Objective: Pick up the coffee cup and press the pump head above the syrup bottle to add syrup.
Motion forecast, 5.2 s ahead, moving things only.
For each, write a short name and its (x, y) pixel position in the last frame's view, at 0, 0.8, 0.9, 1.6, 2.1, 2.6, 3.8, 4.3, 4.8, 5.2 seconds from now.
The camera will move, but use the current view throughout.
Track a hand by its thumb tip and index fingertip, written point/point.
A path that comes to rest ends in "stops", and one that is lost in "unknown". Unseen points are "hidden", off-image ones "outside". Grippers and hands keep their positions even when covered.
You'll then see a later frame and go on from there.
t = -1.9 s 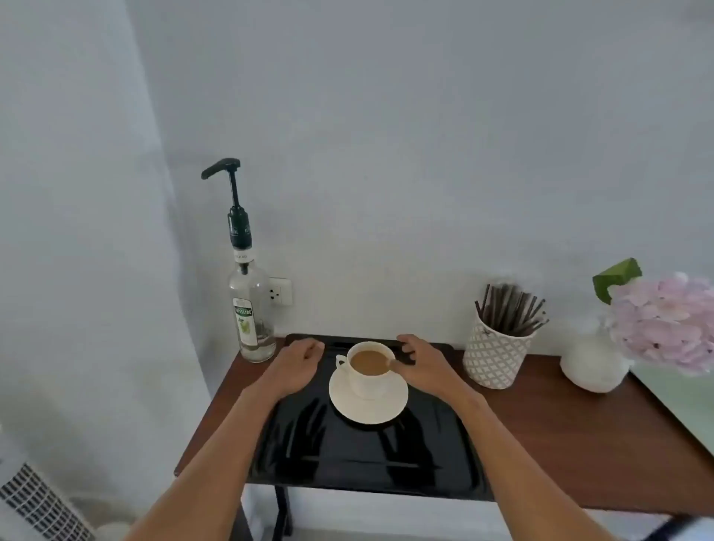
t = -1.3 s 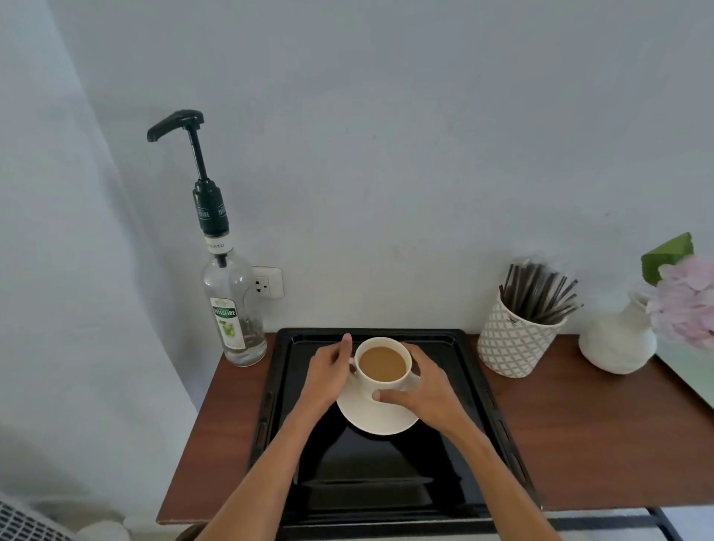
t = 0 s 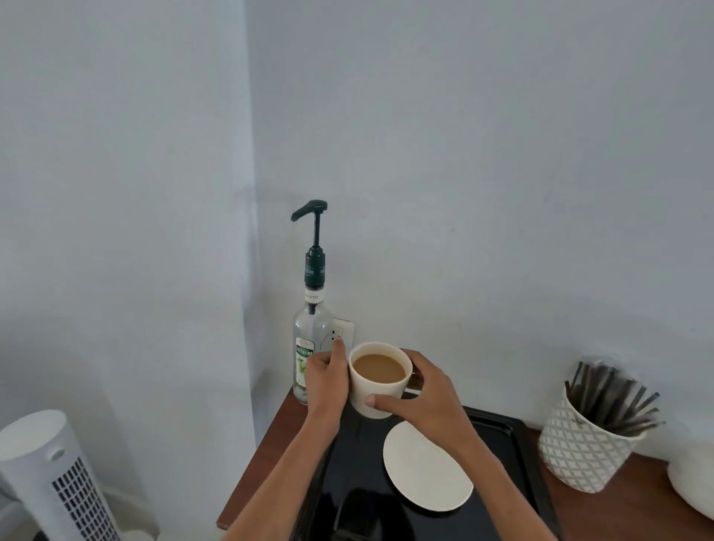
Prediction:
white coffee cup: (378, 379) (314, 326) (290, 300) (285, 296) (292, 283) (295, 270) (299, 260) stops
dark green pump head: (311, 207) (311, 207) (311, 207) (306, 211) (313, 210) (317, 215) (317, 222) stops
left hand: (337, 340)/(346, 370) (273, 295)/(271, 319) (252, 276)/(251, 297) (250, 267)/(247, 286) (257, 256)/(250, 272) (260, 242)/(251, 257) (263, 237)/(255, 246) stops
right hand: (367, 403)/(385, 356) (374, 255)/(365, 254) (344, 197)/(335, 209) (305, 186)/(303, 207) (301, 193)/(294, 215) (296, 177)/(300, 235) (291, 186)/(304, 234) (293, 185)/(309, 234) (286, 177)/(308, 232) (281, 179)/(306, 234)

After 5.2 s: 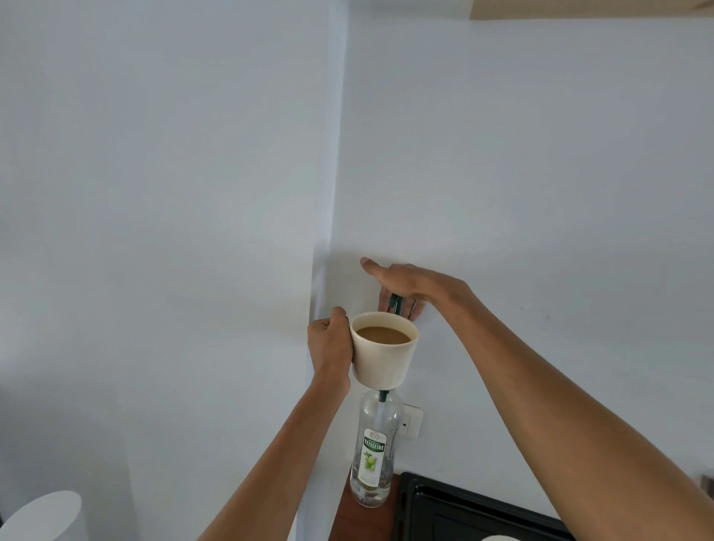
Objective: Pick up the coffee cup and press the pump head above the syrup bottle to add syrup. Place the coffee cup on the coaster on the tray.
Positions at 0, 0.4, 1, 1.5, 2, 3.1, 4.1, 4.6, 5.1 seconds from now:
white coffee cup: (383, 350) (384, 352) (384, 351) (381, 352) (382, 353) (382, 349) (383, 345) (392, 366) (479, 463)
left hand: (341, 321)/(339, 335) (344, 323)/(341, 336) (343, 321)/(343, 336) (341, 323)/(338, 337) (341, 324)/(338, 338) (343, 320)/(339, 335) (339, 315)/(338, 332) (349, 337)/(347, 355) (428, 414)/(434, 442)
right hand: (360, 258)/(379, 313) (362, 258)/(382, 308) (363, 255)/(381, 311) (375, 256)/(384, 306) (382, 271)/(386, 306) (386, 276)/(388, 303) (389, 254)/(392, 299) (457, 268)/(440, 300) (546, 432)/(503, 441)

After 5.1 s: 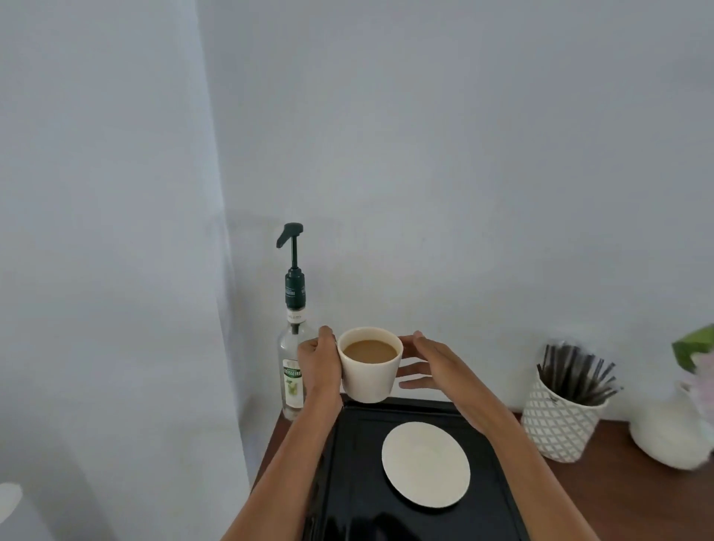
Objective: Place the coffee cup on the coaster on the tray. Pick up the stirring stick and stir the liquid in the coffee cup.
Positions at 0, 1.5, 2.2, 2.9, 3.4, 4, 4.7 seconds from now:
white coffee cup: (369, 364) (426, 444) stops
brown stirring stick: hidden hidden hidden (549, 369) (544, 336) (443, 418) (456, 412)
left hand: (328, 335)/(329, 354) (397, 410)/(396, 449) (398, 411)/(405, 442) (396, 414)/(399, 443) (396, 414)/(403, 441) (396, 412)/(397, 444) (395, 413)/(392, 446)
right hand: (416, 329)/(386, 342) (456, 428)/(435, 423) (476, 411)/(463, 403) (543, 368)/(539, 381) (565, 307)/(551, 312) (450, 392)/(442, 403) (450, 384)/(454, 411)

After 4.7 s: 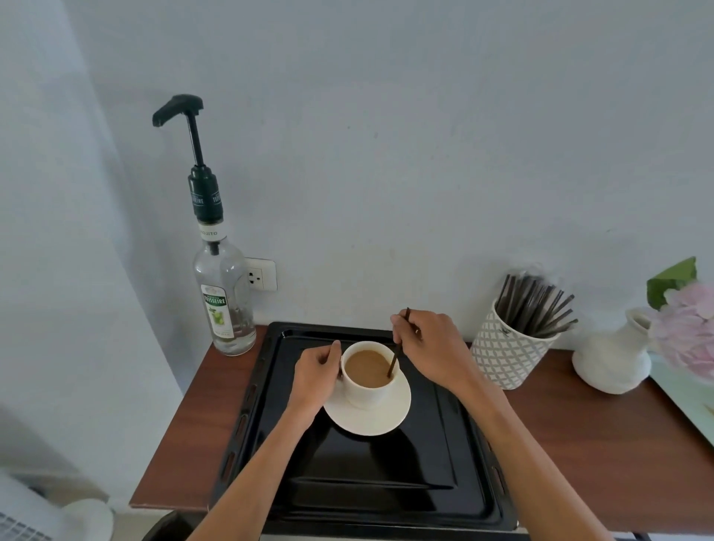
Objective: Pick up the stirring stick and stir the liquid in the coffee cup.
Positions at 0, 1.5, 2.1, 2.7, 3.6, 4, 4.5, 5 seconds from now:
brown stirring stick: (398, 345) (402, 340) (385, 347) (375, 339) (377, 341) (377, 342) (376, 340) (394, 340)
left hand: (336, 343)/(330, 376) (338, 343)/(337, 374) (339, 344)/(337, 374) (339, 344)/(336, 376) (339, 346)/(334, 377) (339, 346)/(337, 376) (339, 345)/(337, 373) (337, 342)/(345, 367)
right hand: (395, 314)/(397, 344) (401, 307)/(405, 335) (386, 318)/(384, 346) (380, 312)/(375, 337) (383, 316)/(377, 341) (384, 318)/(377, 343) (381, 315)/(376, 341) (401, 313)/(393, 338)

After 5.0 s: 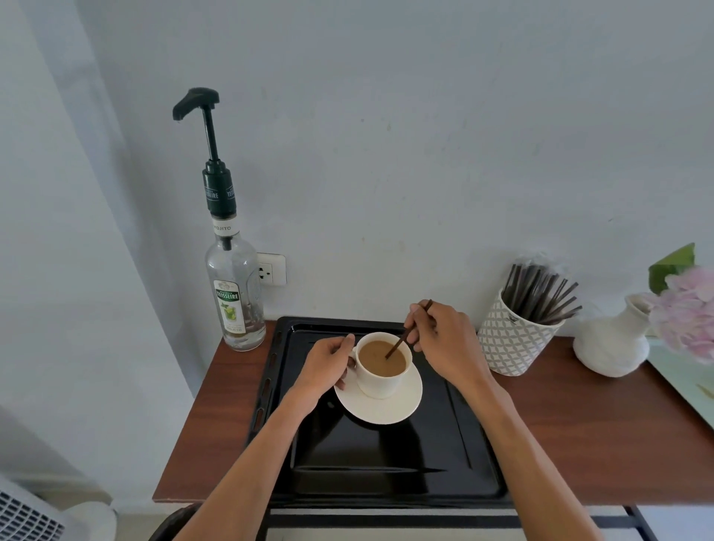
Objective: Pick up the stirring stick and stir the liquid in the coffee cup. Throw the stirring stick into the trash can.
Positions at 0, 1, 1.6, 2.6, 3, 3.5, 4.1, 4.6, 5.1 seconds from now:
brown stirring stick: (408, 330) (426, 319) (414, 320) (112, 424) (141, 477) (176, 523) (187, 534) hidden hidden
left hand: (349, 334)/(357, 359) (343, 335)/(346, 351) (229, 366)/(240, 369) (21, 460)/(16, 407) (102, 451)/(96, 405) (167, 438)/(140, 401) (173, 434)/(144, 397) (166, 435)/(143, 400) (94, 527)/(93, 480)
right hand: (415, 303)/(407, 328) (443, 284)/(431, 309) (454, 298)/(429, 314) (139, 401)/(115, 418) (152, 458)/(149, 467) (186, 507)/(180, 517) (186, 523)/(187, 531) outside/(212, 527) (143, 520)/(177, 500)

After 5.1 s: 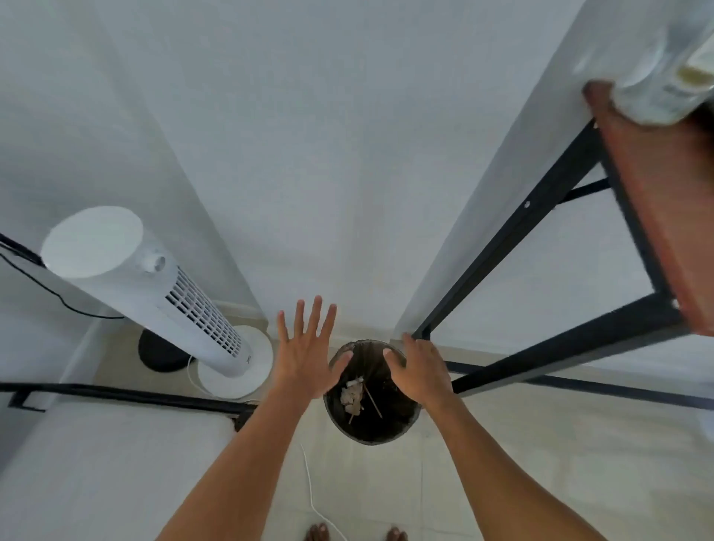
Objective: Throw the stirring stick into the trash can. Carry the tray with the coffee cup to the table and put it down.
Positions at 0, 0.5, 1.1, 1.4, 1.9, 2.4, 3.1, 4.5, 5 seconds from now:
left hand: (351, 347)/(331, 301) (365, 312)/(304, 224) outside outside outside outside outside outside outside
right hand: (387, 348)/(405, 334) (427, 263)/(460, 215) outside outside outside outside outside outside outside

